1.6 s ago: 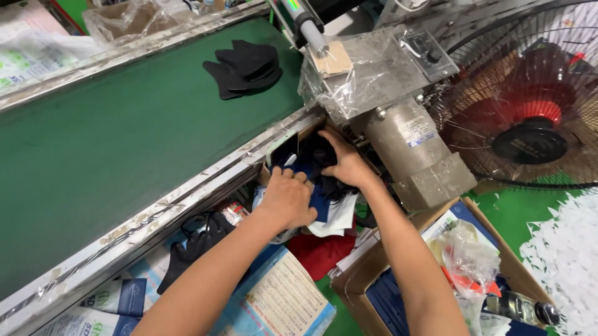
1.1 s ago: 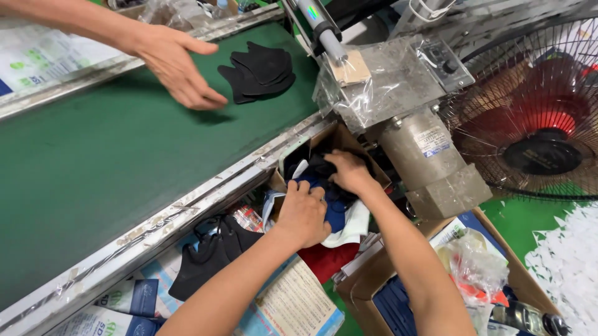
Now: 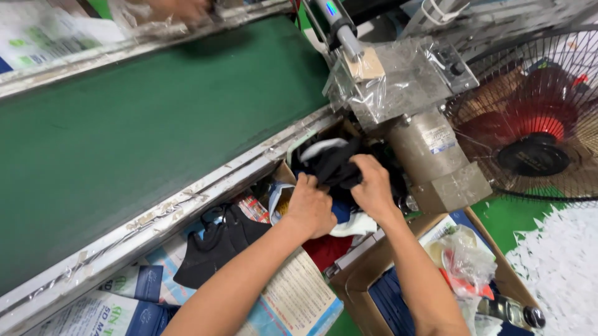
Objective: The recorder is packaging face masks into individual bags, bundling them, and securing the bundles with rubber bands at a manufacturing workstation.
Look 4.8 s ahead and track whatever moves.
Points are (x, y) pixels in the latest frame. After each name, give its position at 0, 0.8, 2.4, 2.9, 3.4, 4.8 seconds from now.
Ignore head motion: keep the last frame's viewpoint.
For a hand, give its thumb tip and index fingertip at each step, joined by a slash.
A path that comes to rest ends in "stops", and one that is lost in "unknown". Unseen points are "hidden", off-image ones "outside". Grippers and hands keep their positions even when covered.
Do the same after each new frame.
bunch of black and white face masks: (335, 163) (145, 133) (51, 75) (69, 86) (86, 96) (11, 78)
left hand: (330, 214)/(319, 202) (150, 167)/(171, 130) (39, 72)/(16, 79) unknown
right hand: (355, 177)/(348, 159) (179, 183)/(189, 170) (159, 157)/(165, 148) (153, 155)/(163, 152) (163, 158)/(170, 153) (165, 159)/(171, 154)

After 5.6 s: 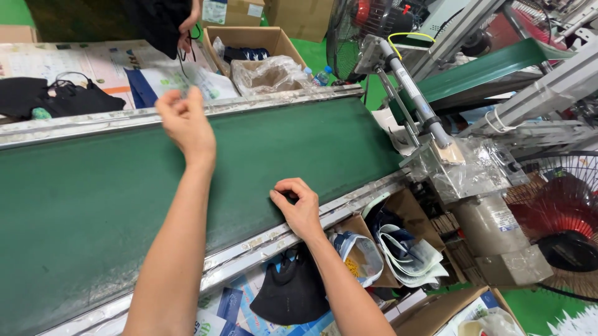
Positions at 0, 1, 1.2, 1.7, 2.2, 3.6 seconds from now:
left hand: (195, 90)/(181, 93) (291, 216)/(283, 184) (271, 197)/(263, 181) (262, 194)/(257, 184) (269, 200)/(261, 189) (270, 199)/(265, 189)
right hand: (273, 192)/(276, 189) (266, 202)/(274, 172) (264, 201)/(277, 171) (261, 200)/(278, 170) (263, 198)/(278, 169) (266, 197)/(281, 168)

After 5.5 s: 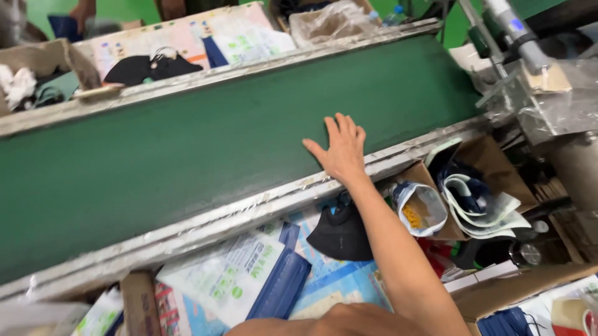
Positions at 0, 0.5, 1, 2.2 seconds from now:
white and blue mask pouch holding snacks: (37, 319) (37, 319) (37, 319) (43, 301)
right hand: (305, 142)/(328, 117) (305, 140)/(326, 116) (308, 138)/(323, 116) (286, 253)/(286, 243)

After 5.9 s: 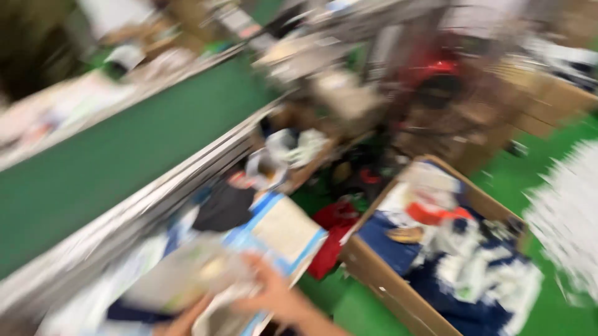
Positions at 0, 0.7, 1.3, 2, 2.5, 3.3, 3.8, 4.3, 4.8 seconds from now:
white and blue mask pouch holding snacks: (182, 278) (169, 296) (182, 289) (202, 287) (192, 298) (167, 279) (186, 283) (190, 290) (178, 305)
right hand: (248, 282)/(257, 241) (191, 281)/(184, 271) (187, 286)/(171, 274) (233, 293)/(221, 275) (212, 301)/(195, 283) (209, 288)/(206, 281) unknown

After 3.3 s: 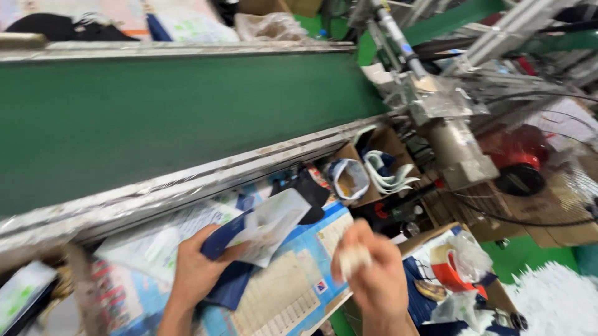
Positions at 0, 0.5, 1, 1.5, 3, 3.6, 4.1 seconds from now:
white and blue mask pouch holding snacks: (260, 229) (258, 238) (259, 246) (271, 260) (294, 279) stops
left hand: (245, 249)/(238, 235) (247, 254)/(239, 238) (246, 263)/(242, 243) (253, 274)/(254, 251) (282, 292)/(281, 259) (279, 294)/(278, 259) (276, 291)/(278, 269)

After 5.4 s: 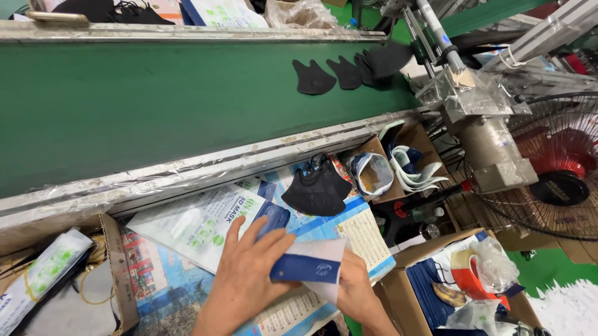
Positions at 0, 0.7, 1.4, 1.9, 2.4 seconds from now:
white and blue mask pouch holding snacks: (310, 266) (310, 254) outside outside hidden
yellowish snack piece: hidden (357, 237) (255, 310) (253, 293) (286, 279)
left hand: (299, 288)/(290, 234) (280, 262)/(284, 251) outside (246, 307)/(235, 281) (284, 283)/(286, 270)
right hand: (307, 276)/(306, 258) (365, 235)/(363, 228) (257, 303)/(253, 297) (264, 288)/(260, 280) (313, 268)/(310, 257)

